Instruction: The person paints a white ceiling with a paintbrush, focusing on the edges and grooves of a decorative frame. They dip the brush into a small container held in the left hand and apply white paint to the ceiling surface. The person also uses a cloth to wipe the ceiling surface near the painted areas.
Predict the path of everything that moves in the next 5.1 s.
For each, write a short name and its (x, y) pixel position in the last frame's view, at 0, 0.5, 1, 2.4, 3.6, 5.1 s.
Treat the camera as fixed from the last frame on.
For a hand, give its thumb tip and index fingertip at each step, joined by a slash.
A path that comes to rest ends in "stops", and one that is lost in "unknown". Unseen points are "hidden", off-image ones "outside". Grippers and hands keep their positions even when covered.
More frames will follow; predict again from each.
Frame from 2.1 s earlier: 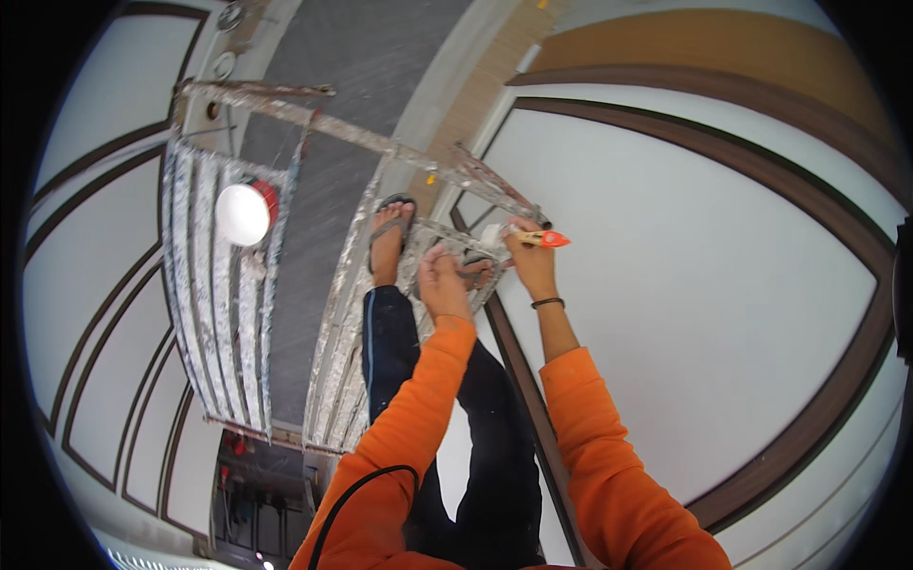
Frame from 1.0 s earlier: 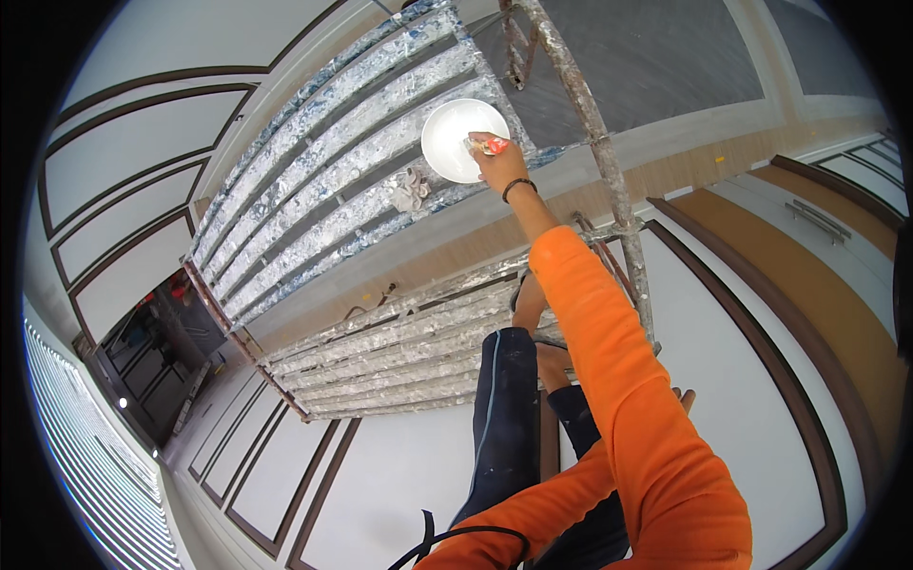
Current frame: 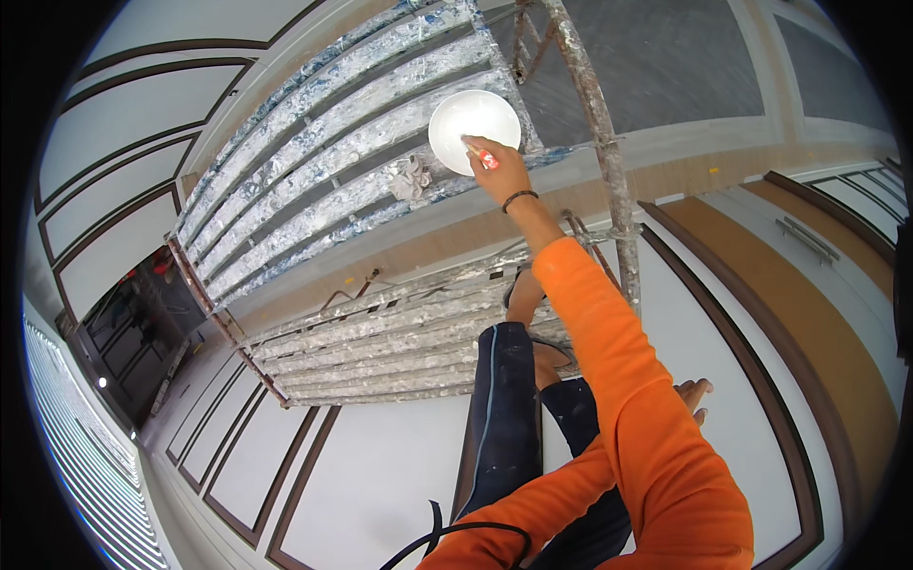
paintbrush with orange-tipped handle: (481, 155) (513, 146) (505, 140) hidden hidden hidden
left hand: (698, 413)/(704, 390) (682, 418)/(692, 391) (688, 421)/(695, 394) (609, 396)/(613, 384) (606, 425)/(619, 405) (602, 442)/(605, 419)
right hand: (469, 155)/(465, 139) (496, 140)/(501, 133) (518, 129)/(506, 136) unknown

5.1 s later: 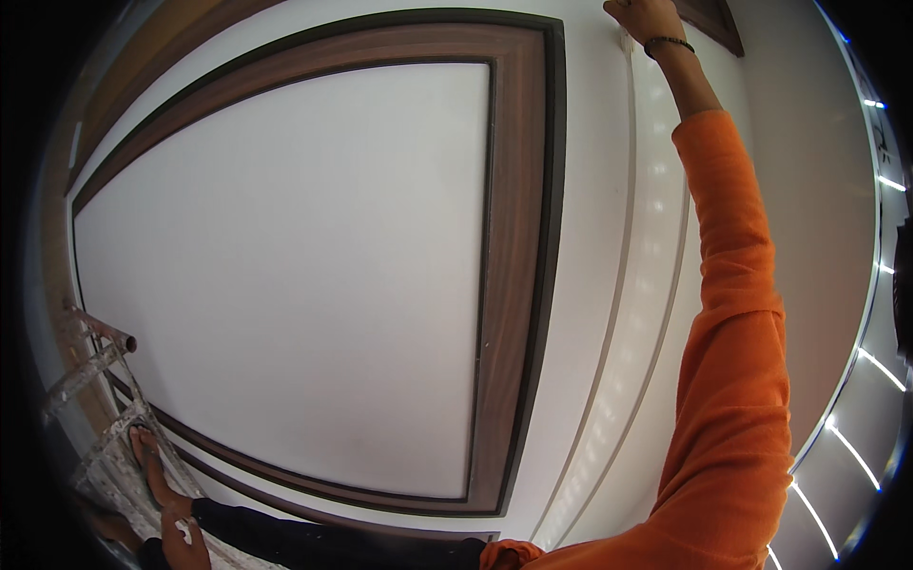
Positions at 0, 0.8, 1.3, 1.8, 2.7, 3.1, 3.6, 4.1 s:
paintbrush with orange-tipped handle: (625, 31) (653, 83) outside (653, 141) (634, 111) (625, 269) (650, 148) (660, 197)
left hand: (193, 520)/(170, 500) (191, 526)/(170, 504) (200, 521)/(180, 503) (206, 520)/(185, 498) (209, 530)/(191, 505) (216, 539)/(194, 515) stops
right hand: (612, 2)/(628, 5) (630, 85)/(639, 78) outside (634, 136)/(639, 123) (617, 119)/(636, 124) (620, 253)/(618, 244) (625, 159)/(631, 148) (635, 186)/(636, 179)

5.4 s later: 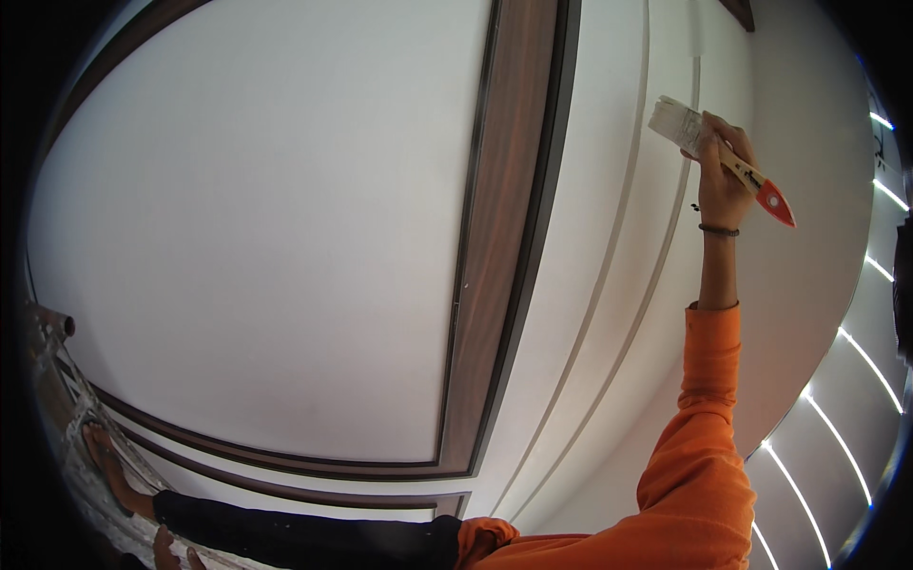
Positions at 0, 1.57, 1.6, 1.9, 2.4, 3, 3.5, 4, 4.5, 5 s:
paintbrush with orange-tipped handle: (720, 154) (652, 218) (650, 243) (626, 276) (649, 30) outside (699, 149) (599, 347) (754, 101) outside
left hand: (193, 549)/(163, 525) (202, 567)/(171, 544) (201, 566)/(170, 543) (202, 564)/(171, 545) (186, 534)/(155, 515) (174, 521)/(151, 508) (175, 527)/(154, 514) (164, 520)/(124, 476) (165, 518)/(111, 472) (152, 507)/(106, 463)
right hand: (703, 133)/(700, 119) (637, 198)/(642, 181) (636, 221)/(641, 204) (619, 262)/(623, 247) (641, 37)/(655, 44) outside outside/(660, 5) (594, 326)/(601, 315) (733, 80)/(738, 63) outside

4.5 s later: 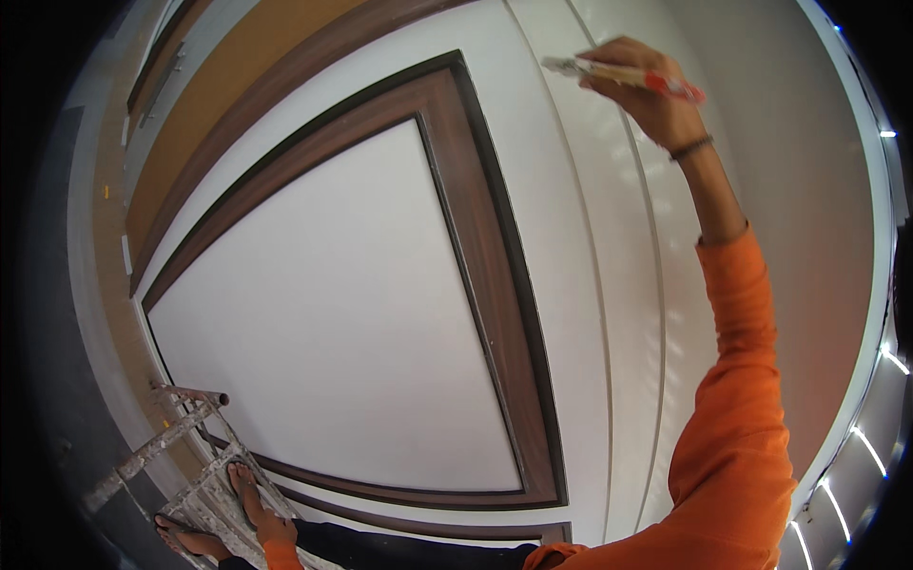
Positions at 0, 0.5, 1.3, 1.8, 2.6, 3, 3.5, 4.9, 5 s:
paintbrush with orange-tipped handle: (622, 74) (516, 8) (628, 338) (253, 406) hidden hidden hidden hidden hidden
left hand: (281, 504)/(247, 477) (275, 508)/(244, 475) (282, 519)/(260, 496) (269, 490)/(269, 497) outside unknown
right hand: (586, 77)/(582, 55) (513, 3)/outside (627, 336)/(617, 320) (247, 407)/(244, 388) outside outside/(215, 563) (256, 534)/(247, 532) (254, 537)/(246, 531) (248, 562)/(237, 557)

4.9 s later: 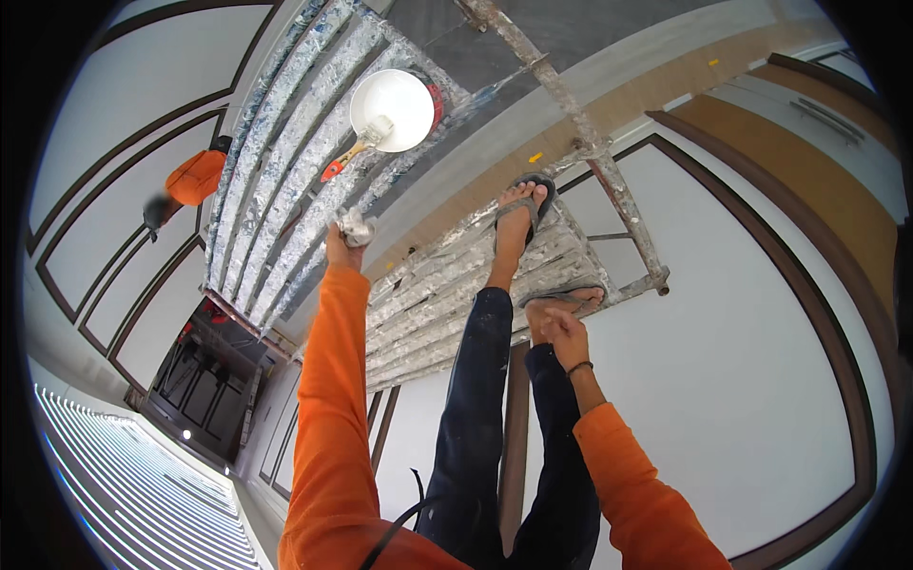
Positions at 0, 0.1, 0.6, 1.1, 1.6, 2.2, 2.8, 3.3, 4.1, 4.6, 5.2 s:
grey-white wiping cloth: (355, 229) (377, 244) (599, 319) (658, 363) (676, 410) (661, 398) hidden hidden hidden hidden hidden
cream paint-stained rag: hidden hidden (659, 326) (683, 366) (710, 390) (743, 420) (660, 418) (554, 363) (521, 383) (492, 360) (461, 335)
left hand: (333, 222)/(346, 210) (351, 231)/(368, 218) (602, 325)/(606, 293) (650, 323)/(649, 287) (656, 425)/(657, 371) (731, 454)/(731, 409) (652, 452)/(636, 417) (538, 393)/(525, 363) (513, 403)/(499, 376) (500, 389)/(485, 360) (446, 364)/(433, 338)
right hand: (547, 321)/(548, 308) (530, 317)/(529, 300) (666, 336)/(671, 300) (698, 358)/(703, 344) (666, 406)/(682, 373) (663, 418)/(640, 376) unknown

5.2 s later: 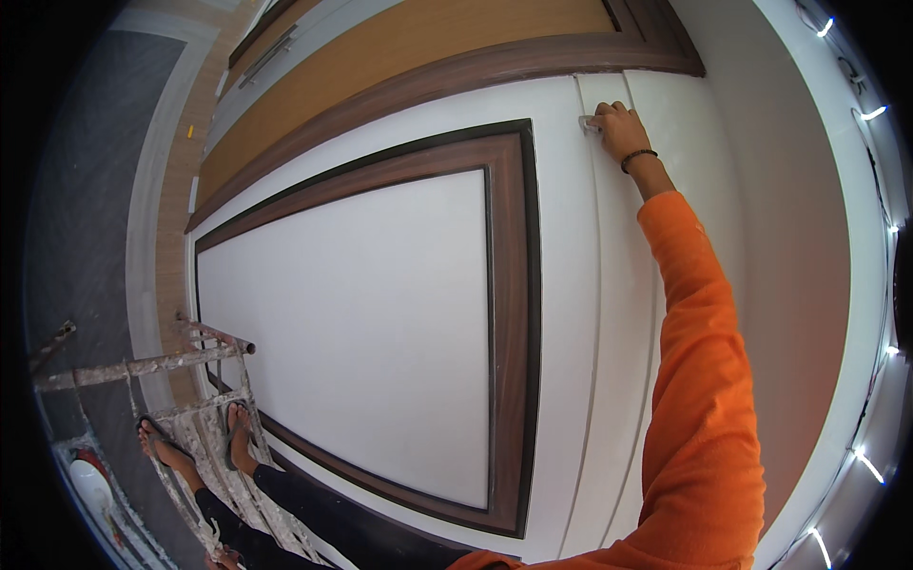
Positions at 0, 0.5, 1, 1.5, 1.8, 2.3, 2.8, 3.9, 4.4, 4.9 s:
grey-white wiping cloth: (591, 124) (599, 175) (600, 229) (603, 312) (601, 372) (619, 274) (599, 141) (606, 308) (598, 397) (587, 473)
cream paint-stained rag: (210, 536) (192, 541) (180, 539) (170, 528) (166, 516) (170, 505) (176, 515) (139, 478) (134, 448) (129, 421)
left hand: (222, 555)/(213, 551) (202, 559)/(193, 553) (189, 555)/(181, 548) (175, 542)/(169, 536) (170, 530)/(166, 524) (170, 514)/(166, 507) (175, 526)/(170, 521) (142, 497)/(139, 491) (136, 469)/(133, 461) (126, 438)/(124, 430)
right hand: (606, 127)/(593, 125) (614, 181)/(601, 180) (620, 237)/(607, 236) (623, 325)/(609, 315) (616, 384)/(606, 378) (638, 259)/(617, 254) (599, 142)/(589, 130) (617, 335)/(599, 318) (607, 426)/(588, 410) (592, 497)/(577, 481)

